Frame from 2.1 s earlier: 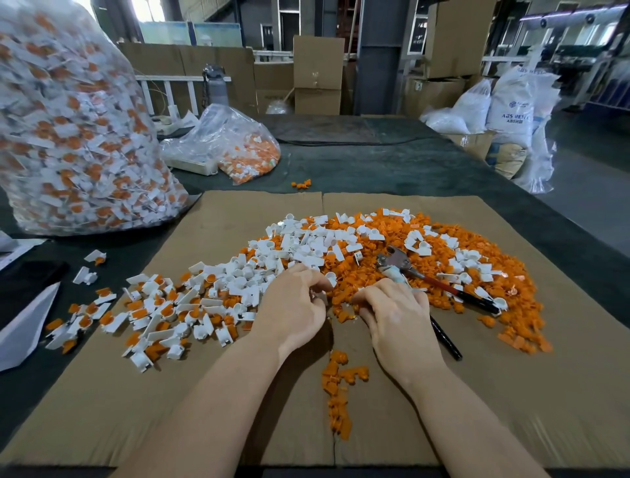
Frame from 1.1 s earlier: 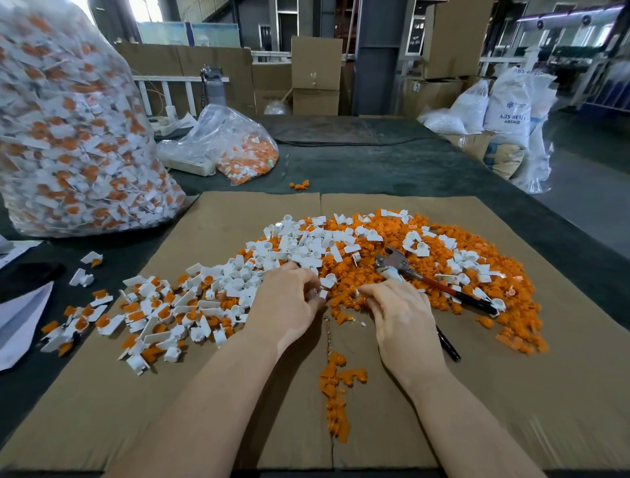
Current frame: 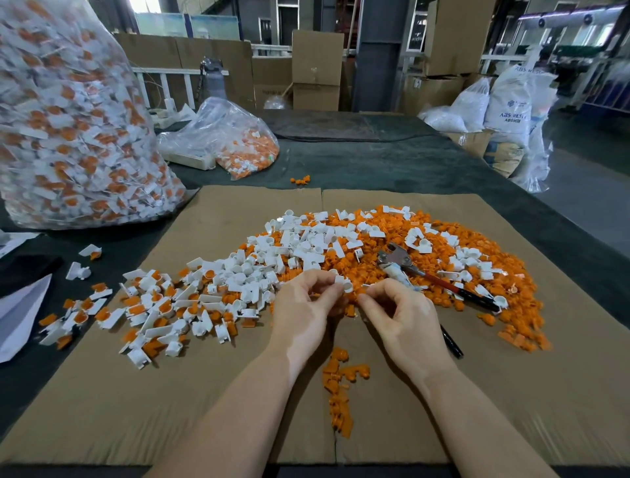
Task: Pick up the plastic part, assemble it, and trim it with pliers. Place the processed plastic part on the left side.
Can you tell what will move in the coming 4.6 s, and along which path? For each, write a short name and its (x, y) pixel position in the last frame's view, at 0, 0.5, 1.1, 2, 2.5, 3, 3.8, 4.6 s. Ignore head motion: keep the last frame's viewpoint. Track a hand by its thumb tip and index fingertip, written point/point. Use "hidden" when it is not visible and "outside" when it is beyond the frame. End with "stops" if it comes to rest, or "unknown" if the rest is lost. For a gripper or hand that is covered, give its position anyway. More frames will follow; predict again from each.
pliers with red and black handles: (418, 273) (418, 273) (418, 273) (418, 273) (412, 283) (393, 268) (379, 291) (379, 291)
white plastic clip: (343, 283) (352, 288) (358, 291) (345, 287) (336, 280) (336, 255) (327, 260) (329, 266)
left hand: (341, 283)/(341, 280) (351, 287)/(354, 290) (357, 292)/(365, 291) (345, 289)/(353, 277) (347, 283)/(346, 273) (344, 256)/(341, 250) (331, 262)/(329, 255) (334, 266)/(331, 261)
right hand: (358, 296)/(359, 302) (361, 302)/(366, 315) (364, 303)/(371, 316) (356, 296)/(351, 279) (406, 289)/(429, 267) (383, 268)/(396, 281) (358, 280)/(375, 307) (361, 283)/(378, 306)

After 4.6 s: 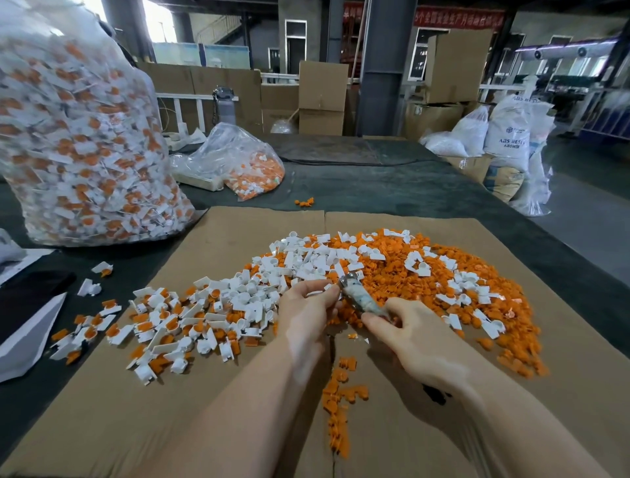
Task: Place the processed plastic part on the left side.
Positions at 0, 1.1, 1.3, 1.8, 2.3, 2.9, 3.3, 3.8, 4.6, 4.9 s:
pliers with red and black handles: (377, 313) (416, 298) stops
white plastic clip: (330, 288) (342, 303) (345, 306) hidden hidden hidden hidden hidden hidden hidden
left hand: (335, 288)/(332, 282) (339, 299)/(343, 295) (339, 298)/(343, 292) (221, 277)/(223, 276) (361, 308)/(365, 290) (347, 304)/(346, 302) (350, 307)/(349, 306) (358, 317)/(359, 318) (350, 308)/(357, 298) (356, 308)/(359, 301)
right hand: (360, 305)/(377, 328) (375, 318)/(381, 319) (361, 313)/(363, 305) (369, 311)/(366, 307) (365, 314)/(362, 311) (365, 318)/(366, 310) (363, 317)/(361, 309) (362, 321)/(365, 325) (357, 321)/(354, 302) (356, 322)/(354, 304)

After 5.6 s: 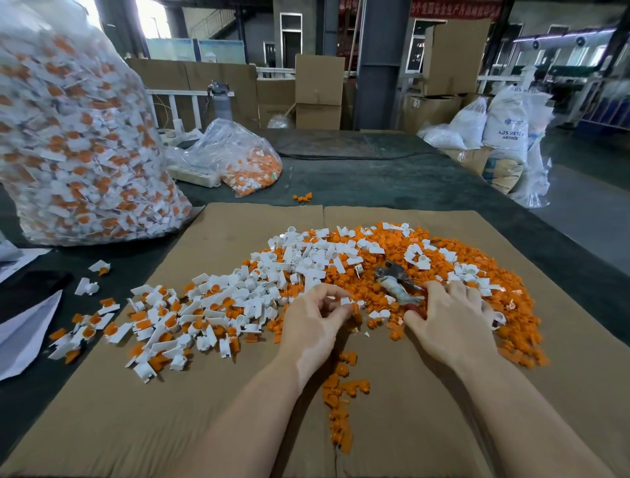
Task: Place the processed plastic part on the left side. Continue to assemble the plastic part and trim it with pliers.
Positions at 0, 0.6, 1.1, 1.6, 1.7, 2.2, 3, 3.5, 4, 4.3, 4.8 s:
pliers with red and black handles: (411, 295) (381, 300) (379, 299) (392, 296) (405, 294) (400, 290) (413, 292) stops
white plastic clip: (348, 302) (329, 267) (328, 273) (329, 284) (336, 289) (345, 294) (351, 300) hidden hidden hidden hidden
left hand: (353, 301)/(354, 294) (334, 268)/(333, 264) (334, 273)/(332, 268) (336, 279)/(332, 272) (338, 284)/(344, 274) (339, 289)/(344, 281) (345, 294)/(351, 287) (227, 263)/(229, 261) (302, 283)/(305, 279) (325, 293)/(331, 286) (323, 304)/(320, 296)
right hand: (406, 302)/(427, 286) (375, 300)/(383, 324) (360, 295)/(377, 317) (375, 300)/(389, 293) (389, 295)/(412, 278) (386, 300)/(395, 279) (367, 304)/(367, 301) (367, 306)/(368, 306) (360, 316)/(361, 312) (359, 322)/(362, 318) (362, 319)/(358, 313)

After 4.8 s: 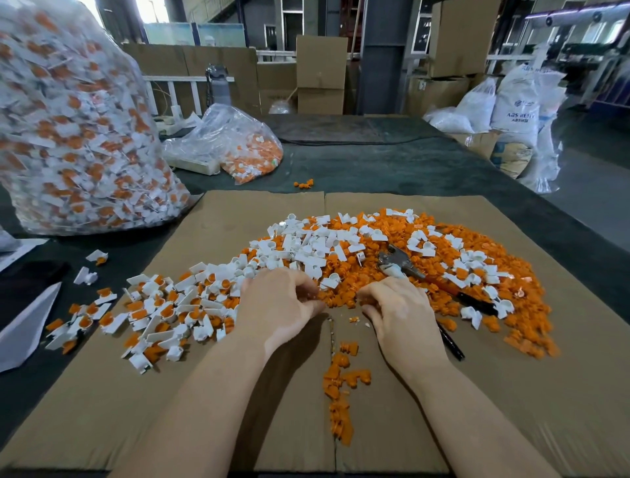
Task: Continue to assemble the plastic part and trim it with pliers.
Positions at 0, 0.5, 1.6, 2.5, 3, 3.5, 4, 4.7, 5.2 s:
small orange plastic insert: hidden hidden hidden hidden hidden (362, 292) (353, 299) stops
left hand: (323, 293)/(321, 285) (319, 278)/(326, 273) (350, 297)/(349, 290) (338, 285)/(341, 274) (338, 285)/(341, 275) (342, 285)/(348, 274) (346, 291)/(351, 282) (342, 291)/(351, 276) (348, 290)/(351, 278)
right hand: (364, 308)/(360, 301) (366, 302)/(361, 299) (357, 295)/(364, 302) (346, 325)/(341, 327) (444, 309)/(449, 299) (361, 288)/(355, 285) (353, 298)/(360, 309) (349, 301)/(343, 278) (349, 300)/(345, 281)

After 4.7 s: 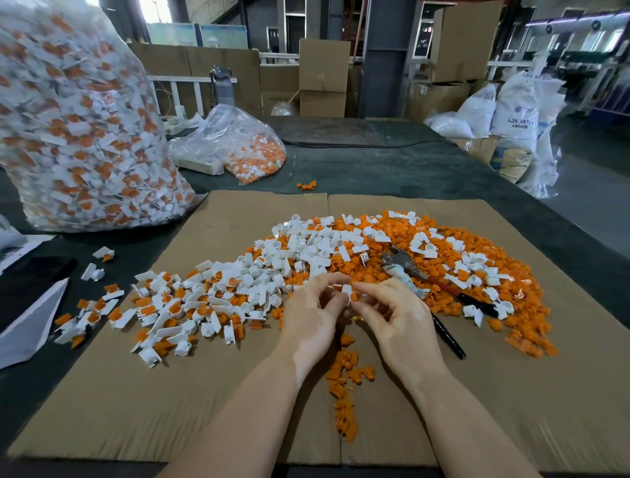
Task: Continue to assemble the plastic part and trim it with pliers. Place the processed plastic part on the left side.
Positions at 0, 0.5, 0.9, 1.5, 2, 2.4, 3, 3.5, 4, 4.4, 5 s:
pliers with red and black handles: (421, 285) (421, 285) (417, 290) (386, 301) (378, 307) (383, 311) (414, 290) (421, 283) stops
white plastic clip: (346, 291) (348, 290) (346, 289) (334, 272) (326, 271) (330, 275) (346, 284) (350, 287) (341, 280) hidden hidden
left hand: (347, 290)/(356, 276) (353, 289)/(355, 278) (353, 288)/(355, 281) (341, 271)/(338, 264) (331, 272)/(329, 265) (336, 275)/(334, 267) (340, 280)/(345, 272) (344, 283)/(350, 277) (335, 276)/(341, 272) (222, 251)/(223, 252) (306, 264)/(309, 261)
right hand: (354, 300)/(348, 277) (353, 299)/(350, 280) (412, 297)/(436, 274) (377, 302)/(385, 325) (370, 321)/(375, 331) (371, 316)/(389, 322) (391, 293)/(426, 273) (353, 303)/(351, 296) (364, 294)/(366, 293) (374, 294)/(375, 295) (362, 304)/(364, 299)

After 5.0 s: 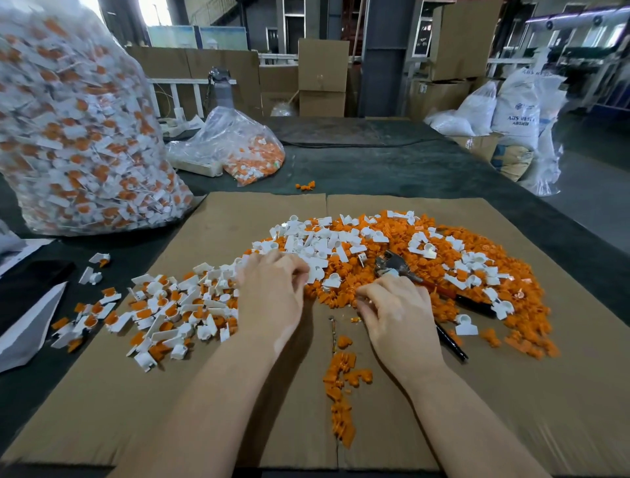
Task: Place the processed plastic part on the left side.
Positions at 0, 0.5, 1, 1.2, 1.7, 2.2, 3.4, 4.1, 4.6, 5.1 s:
white plastic clip: hidden (319, 275) (345, 284) (343, 290) (342, 292) (346, 288) (349, 293) (345, 290) stops
left hand: (303, 266)/(306, 262) (310, 267)/(319, 254) (332, 276)/(343, 268) (332, 286)/(340, 276) (340, 291)/(342, 276) (345, 283)/(348, 272) (349, 295)/(349, 293) (344, 292)/(348, 287) (352, 290)/(348, 288) (352, 290)/(349, 291)
right hand: (360, 305)/(362, 300) (365, 307)/(359, 302) (367, 309)/(363, 307) (377, 306)/(367, 302) (354, 310)/(353, 300) (362, 301)/(358, 291) (358, 296)/(368, 307) (355, 298)/(350, 283) stops

